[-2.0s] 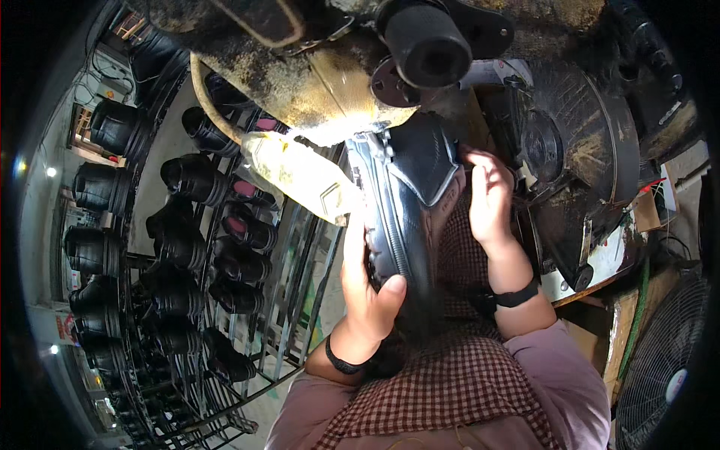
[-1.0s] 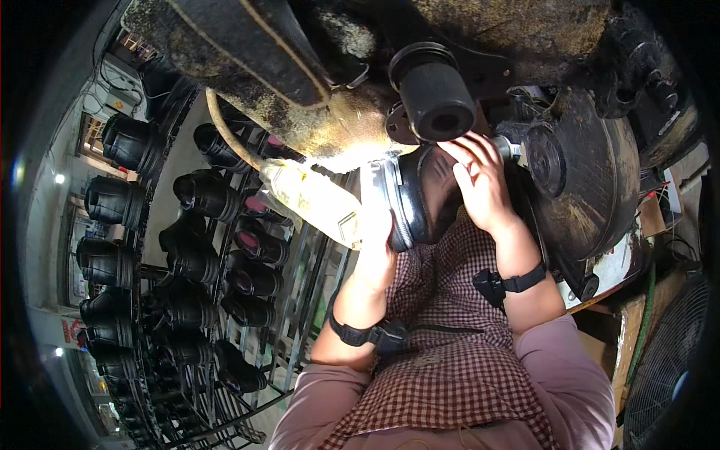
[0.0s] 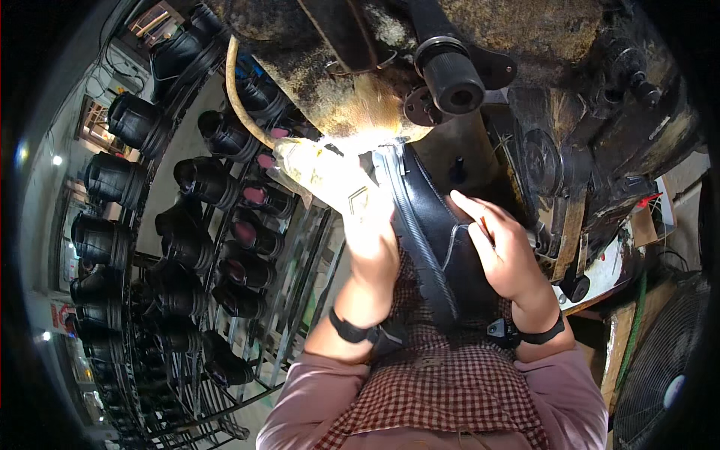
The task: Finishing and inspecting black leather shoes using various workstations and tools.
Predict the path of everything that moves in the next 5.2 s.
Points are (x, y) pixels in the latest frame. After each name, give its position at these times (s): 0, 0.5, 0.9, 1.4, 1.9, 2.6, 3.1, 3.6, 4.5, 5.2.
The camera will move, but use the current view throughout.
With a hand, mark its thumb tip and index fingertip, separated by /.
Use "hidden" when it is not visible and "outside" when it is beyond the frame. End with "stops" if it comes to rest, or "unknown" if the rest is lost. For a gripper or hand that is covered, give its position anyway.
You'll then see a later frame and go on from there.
black leather shoe: (439, 242) (433, 231) (422, 208) (422, 187) (328, 217) (348, 247) (239, 345) (230, 337) stops
black leather shoe: (238, 300) (238, 300) (238, 300) (238, 300) (238, 300) (238, 300) (238, 300) (238, 299) (350, 245) (420, 194)
blue-handled thread snips: hidden hidden hidden hidden (440, 260) (410, 271) (395, 277) (418, 258) (467, 218) (470, 220)
left hand: (398, 209)/(376, 164) (408, 259)/(387, 201) (380, 206)/(367, 165) (365, 160)/(378, 153) (324, 248)/(293, 217) (315, 287)/(319, 237) (246, 364)/(254, 344) (250, 303)/(238, 306) (339, 281)/(308, 237) (367, 182)/(370, 155)
right hand: (473, 227)/(461, 195) (492, 218)/(465, 200) (475, 225)/(457, 196) (503, 228)/(491, 213) (419, 256)/(429, 245) (389, 268)/(368, 261) (398, 281)/(383, 268) (402, 282)/(390, 264) (437, 223)/(441, 222) (434, 230)/(434, 206)

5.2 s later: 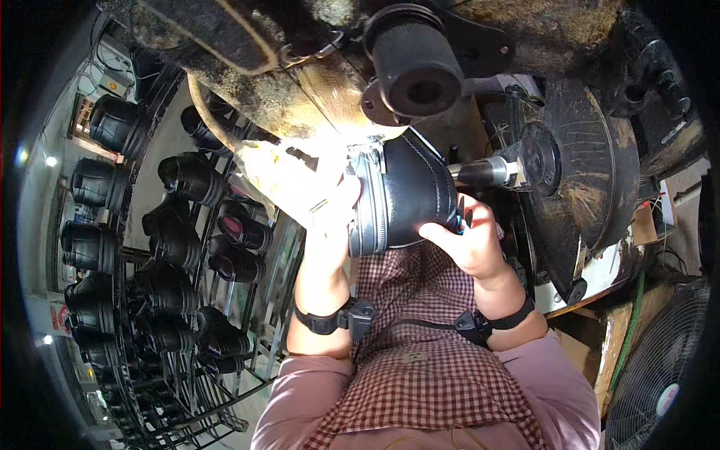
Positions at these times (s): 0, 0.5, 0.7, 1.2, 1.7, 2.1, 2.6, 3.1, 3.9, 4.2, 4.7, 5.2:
black leather shoe: (405, 193) (406, 186) (407, 193) (408, 233) (401, 221) (396, 211) (401, 189) (417, 227) (417, 244) (409, 230) (406, 194) (346, 221)
blue-handled thread snips: (460, 222) (474, 202) (477, 201) (489, 209) hidden hidden hidden hidden (506, 225) (500, 229) (488, 235) (451, 238)
left hand: (346, 182)/(352, 151) (346, 169)/(364, 149) (338, 192)/(352, 178) (402, 281)/(357, 208) (383, 255)/(355, 190) (397, 249)/(360, 159) (351, 161)/(381, 142) (356, 155)/(377, 151) (380, 239)/(367, 195) (359, 213)/(350, 170) (349, 202)/(349, 167) (329, 232)/(294, 189)
right hand: (420, 231)/(421, 206) (432, 205)/(441, 195) (440, 200)/(457, 206) (454, 200)/(466, 210) (467, 182)/(459, 164) (445, 162)/(433, 132) (445, 148)/(439, 135) (459, 221)/(456, 194) (486, 211)/(457, 197) (477, 220)/(457, 193) (503, 208)/(476, 198) (450, 246)/(451, 233)

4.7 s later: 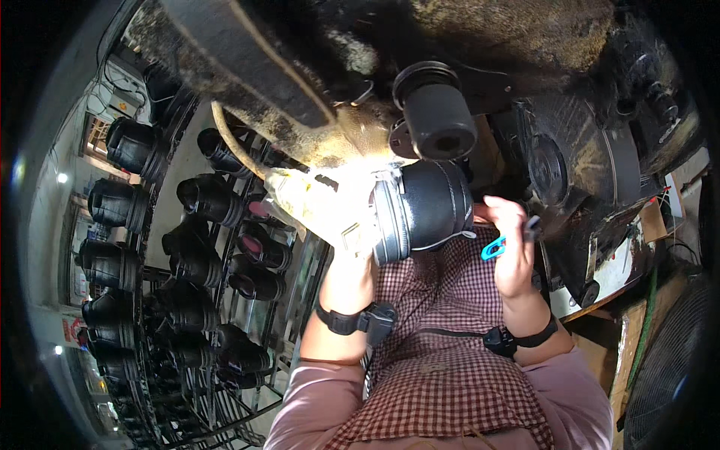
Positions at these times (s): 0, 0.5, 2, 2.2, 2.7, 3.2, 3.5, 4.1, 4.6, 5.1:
black leather shoe: (422, 210) (365, 240) (254, 328) (245, 325) stops
black leather shoe: (257, 280) (257, 280) (257, 280) (257, 280) (322, 301) (384, 272) (327, 254) (422, 212) stops
blue-handled thread snips: (501, 244) (466, 249) (417, 285) (422, 280) (397, 274) (438, 262) (483, 219) (476, 236) (479, 222) (490, 210)
left hand: (368, 220)/(366, 187) (350, 249)/(314, 210) (267, 339)/(269, 326) (277, 298)/(268, 299) (358, 310)/(345, 320) (336, 288)/(361, 262) (298, 282)/(313, 246) (380, 215)/(360, 177) (357, 204)/(363, 185) (352, 221)/(368, 199)
right hand: (513, 217)/(487, 209) (464, 257)/(465, 244) (410, 287)/(396, 272) (416, 285)/(400, 262) (383, 288)/(390, 291) (421, 281)/(428, 271) (456, 213)/(453, 222) (436, 251)/(438, 222) (440, 234)/(444, 214) (456, 211)/(473, 216)

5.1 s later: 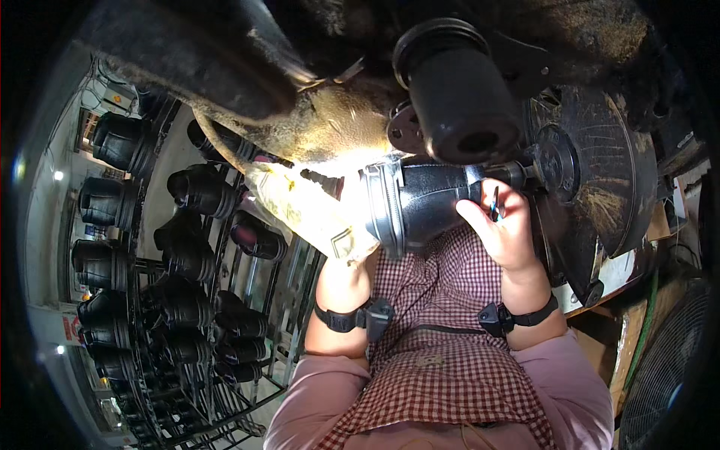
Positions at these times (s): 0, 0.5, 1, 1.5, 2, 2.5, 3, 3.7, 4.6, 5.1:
black leather shoe: (419, 202) (422, 242) (416, 232) (415, 220) (423, 196) (439, 236) (439, 257) (418, 219) (325, 224) (321, 250)
blue-handled thread snips: (495, 205) (502, 214) (499, 202) hidden hidden hidden hidden hidden (459, 263) (414, 277)
left hand: (345, 217)/(362, 191) (421, 312)/(377, 237) (406, 284)/(368, 210) (396, 236)/(382, 191) (371, 198)/(372, 154) (363, 199)/(361, 171) (427, 301)/(391, 226) (375, 221)/(352, 168) (313, 266)/(287, 230) (291, 297)/(291, 248)
right hand: (459, 205)/(476, 211) (467, 208)/(480, 217) (484, 185)/(472, 165) (461, 177)/(446, 147) (464, 162)/(453, 141) (473, 229)/(467, 202) (480, 229)/(460, 201) (479, 229)/(458, 197) (431, 260)/(443, 245) (380, 276)/(373, 260)

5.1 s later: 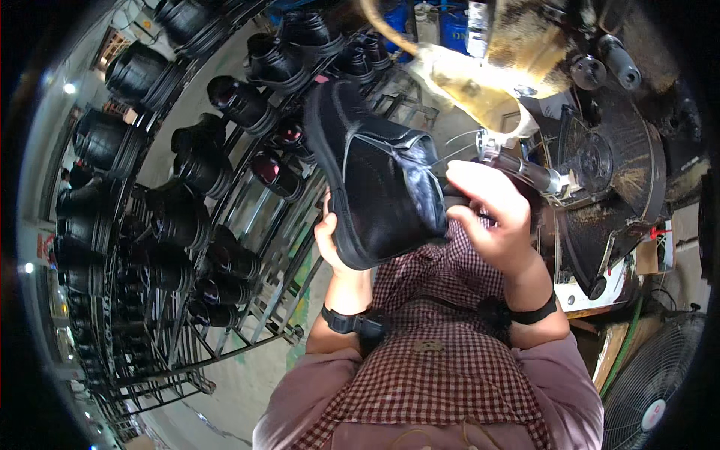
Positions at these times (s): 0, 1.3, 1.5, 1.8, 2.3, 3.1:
black leather shoe: (377, 180) (245, 228) stops
black leather shoe: (277, 175) (280, 178) (376, 205) (432, 222) (465, 159) (483, 156)
blue-handled thread snips: (481, 215) (448, 234) (450, 219) (490, 226) (539, 169) (533, 186)
left hand: (336, 218)/(342, 173) (289, 174)/(280, 177) (396, 223)/(371, 238) (396, 244)/(387, 207) (448, 133)/(431, 107) (428, 147)/(429, 123)
right hand: (447, 209)/(449, 190) (427, 236)/(424, 223) (431, 222)/(432, 233) (464, 240)/(476, 235) (537, 147)/(519, 158) (502, 183)/(509, 170)

